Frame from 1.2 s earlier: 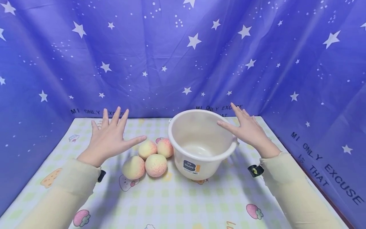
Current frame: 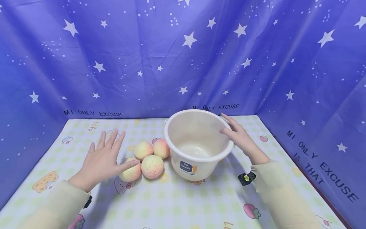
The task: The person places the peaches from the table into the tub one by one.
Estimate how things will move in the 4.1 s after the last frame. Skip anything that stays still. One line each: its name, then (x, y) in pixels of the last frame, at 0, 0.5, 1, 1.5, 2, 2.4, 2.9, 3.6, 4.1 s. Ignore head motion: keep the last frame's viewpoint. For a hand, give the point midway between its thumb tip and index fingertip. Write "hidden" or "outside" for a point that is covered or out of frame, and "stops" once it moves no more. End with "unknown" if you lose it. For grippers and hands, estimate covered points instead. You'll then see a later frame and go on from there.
left hand: (135, 146) (139, 155) (140, 159) (143, 165) (143, 167) (142, 168) (142, 167) (142, 170) (138, 166)

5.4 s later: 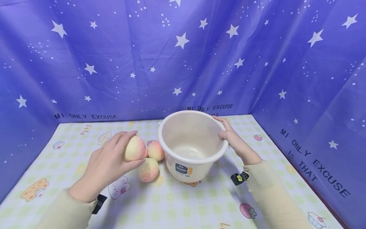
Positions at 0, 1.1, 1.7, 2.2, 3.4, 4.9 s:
yellow-pink peach: (133, 148) (152, 129) (161, 126) (168, 126) (184, 121) (195, 128)
left hand: (144, 146) (162, 128) (170, 126) (178, 125) (194, 121) (204, 128)

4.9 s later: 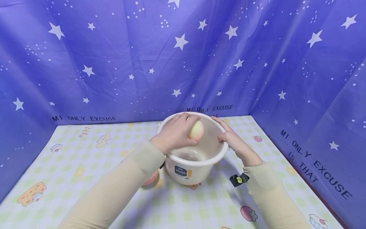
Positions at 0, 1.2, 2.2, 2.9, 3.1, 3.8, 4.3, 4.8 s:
yellow-pink peach: (194, 130) (194, 131) (194, 131) (196, 147) (195, 158) stops
left hand: (204, 129) (203, 131) (203, 132) (205, 132) (205, 130) (203, 127) (196, 127) (187, 126)

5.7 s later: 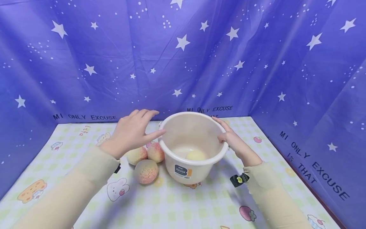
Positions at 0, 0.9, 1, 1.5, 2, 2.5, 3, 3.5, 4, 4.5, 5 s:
yellow-pink peach: (146, 172) (146, 172) (146, 172) (146, 172) (146, 172) (146, 172) (153, 172) (154, 170) (156, 170) stops
left hand: (165, 122) (153, 136) (154, 138) (156, 144) (159, 153) (158, 161) (159, 165) (161, 169) (163, 172) (165, 173) (165, 174)

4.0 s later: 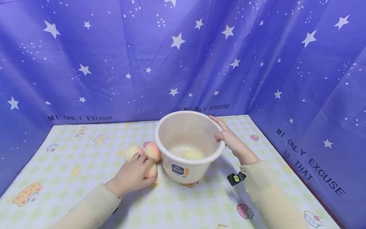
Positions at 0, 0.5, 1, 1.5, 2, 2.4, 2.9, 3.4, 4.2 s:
yellow-pink peach: (147, 170) (149, 171) (149, 172) (148, 173) (146, 167) (144, 161) (143, 158) (143, 157) (141, 152)
left hand: (160, 171) (162, 173) (162, 174) (161, 174) (157, 166) (155, 160) (155, 157) (154, 156) (151, 151)

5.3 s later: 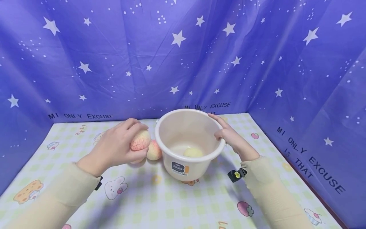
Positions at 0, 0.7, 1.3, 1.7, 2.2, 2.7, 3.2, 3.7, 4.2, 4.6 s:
yellow-pink peach: (139, 139) (141, 132) (147, 128) (155, 125) (161, 123) (171, 121) (179, 121) (185, 121) (189, 123) (191, 125)
left hand: (150, 139) (152, 133) (158, 128) (166, 125) (172, 123) (182, 121) (191, 121) (196, 121) (200, 123) (202, 125)

